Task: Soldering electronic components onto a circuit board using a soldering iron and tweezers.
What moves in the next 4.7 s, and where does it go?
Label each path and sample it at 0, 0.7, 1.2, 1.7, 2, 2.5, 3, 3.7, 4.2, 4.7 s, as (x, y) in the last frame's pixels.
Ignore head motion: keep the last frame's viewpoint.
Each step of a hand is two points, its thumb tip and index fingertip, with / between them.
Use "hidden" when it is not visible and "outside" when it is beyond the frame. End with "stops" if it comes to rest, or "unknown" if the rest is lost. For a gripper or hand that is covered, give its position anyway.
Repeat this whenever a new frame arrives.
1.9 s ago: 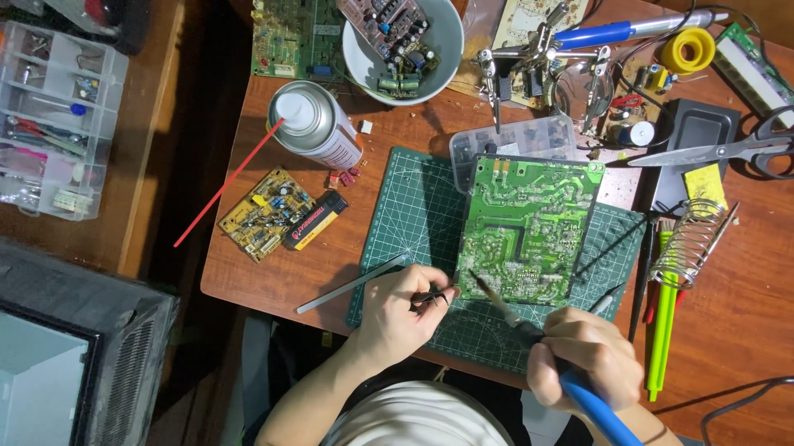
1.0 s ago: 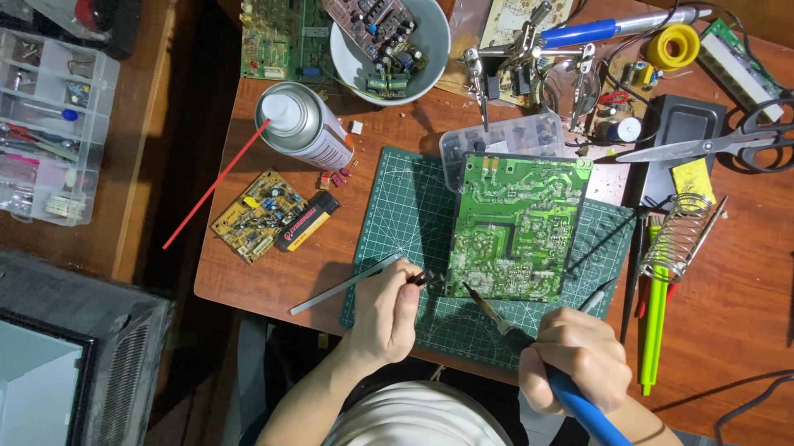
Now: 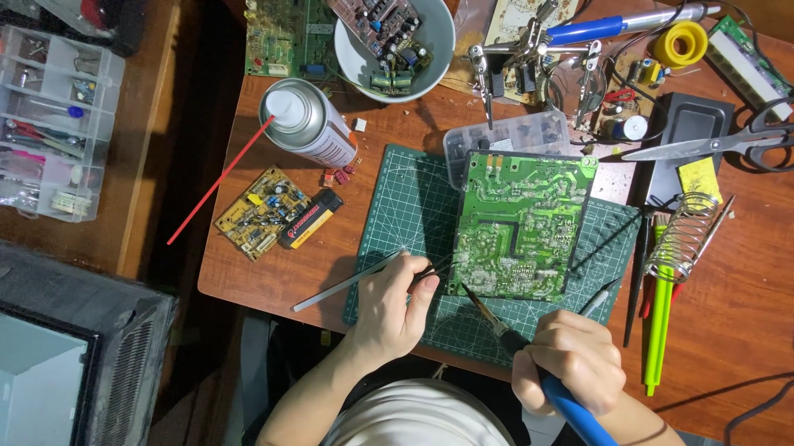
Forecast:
left hand: (430, 280)/(428, 272) (431, 281)/(427, 271) (430, 281)/(428, 271) (431, 281)/(429, 271) (433, 282)/(431, 273) (434, 283)/(433, 276) (432, 280)/(442, 257) stops
right hand: (524, 342)/(526, 359) (525, 345)/(528, 363) (523, 342)/(529, 361) (521, 341)/(526, 355) (520, 342)/(524, 358) (531, 344)/(537, 357) stops

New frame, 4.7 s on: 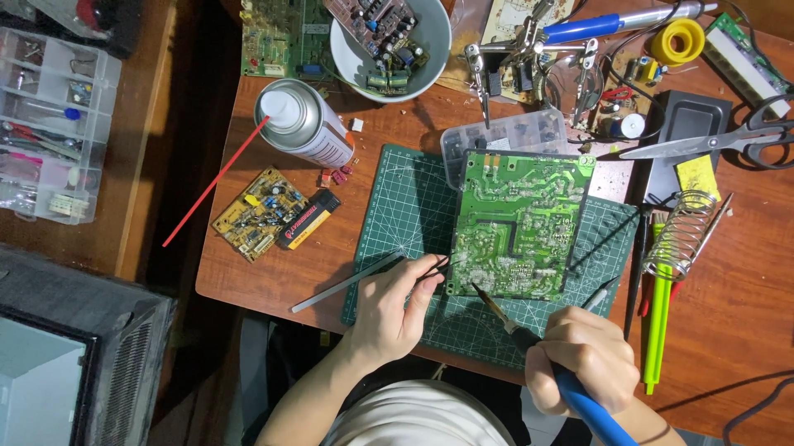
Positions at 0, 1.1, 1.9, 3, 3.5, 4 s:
blue-handled soldering iron: (551, 367) (556, 366) (570, 365) (566, 365) (580, 371) (619, 383)
right hand: (534, 343)/(539, 356) (539, 337)/(543, 356) (551, 342)/(564, 349) (549, 334)/(565, 364) (572, 340)/(574, 371) (633, 367)/(625, 378)

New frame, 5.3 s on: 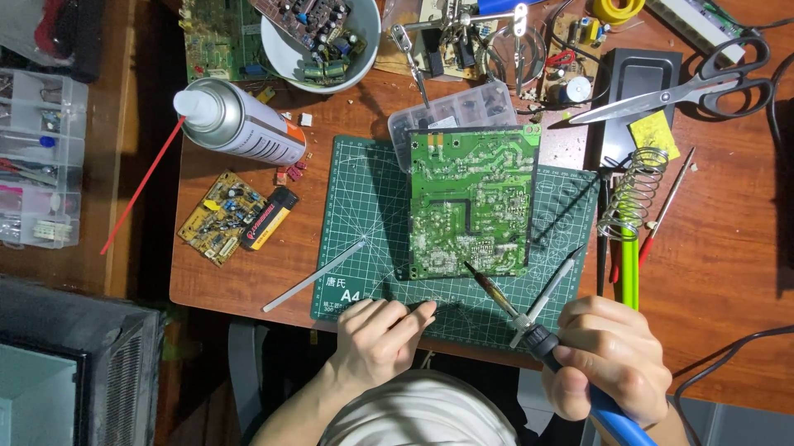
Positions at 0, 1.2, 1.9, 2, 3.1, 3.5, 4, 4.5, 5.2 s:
blue-handled soldering iron: (568, 372) (592, 359) (571, 346) (568, 344) (559, 343) stops
black tweezers: (419, 316) (425, 286) (429, 273) stops
left hand: (435, 309)/(413, 330) (417, 292)/(418, 281) (422, 279)/(426, 264) stops
right hand: (577, 371)/(570, 362) (606, 357)/(597, 348) (573, 331)/(571, 331) (561, 326)/(564, 336) (544, 323)/(547, 337) (543, 319)/(551, 334) stops

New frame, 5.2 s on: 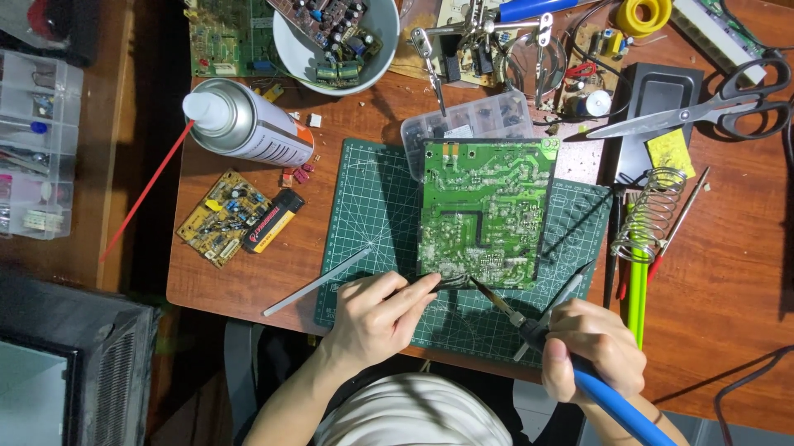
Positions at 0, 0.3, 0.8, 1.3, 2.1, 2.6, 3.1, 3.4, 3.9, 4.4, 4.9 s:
blue-handled soldering iron: (567, 361) (565, 360) (565, 360) (566, 360) (562, 360) (565, 361) (556, 359) (551, 360) (550, 364) (554, 360) (559, 358)
right hand: (553, 339)/(561, 352) (552, 338)/(558, 348) (551, 340)/(558, 351) (554, 339)/(561, 350) (549, 338)/(554, 350) (552, 342)/(559, 353) (544, 332)/(548, 349) (539, 332)/(545, 351) (533, 342)/(538, 357) (541, 334)/(546, 350) (547, 332)/(552, 348)

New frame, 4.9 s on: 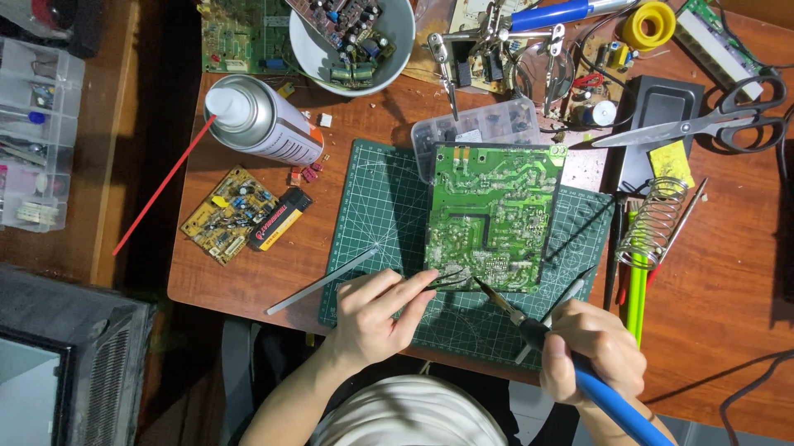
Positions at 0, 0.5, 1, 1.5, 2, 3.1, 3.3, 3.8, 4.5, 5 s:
blue-handled soldering iron: (566, 361) (570, 364) (570, 366) (600, 381) (594, 387) (578, 377) (571, 378) (566, 372) stops
black tweezers: (439, 281) (439, 281) (439, 280) (455, 316) (460, 307) (446, 287) stops
left hand: (432, 288)/(435, 272) (431, 288)/(434, 272) (430, 288)/(433, 271) (450, 322)/(454, 308) (455, 315)/(459, 303) (435, 293)/(443, 280) stops
right hand: (555, 334)/(558, 351) (559, 339)/(561, 351) (558, 342)/(560, 352) (609, 371)/(603, 374) (599, 375)/(592, 376) (572, 359)/(569, 365) (559, 356)/(558, 365) (553, 352)/(554, 362) stops

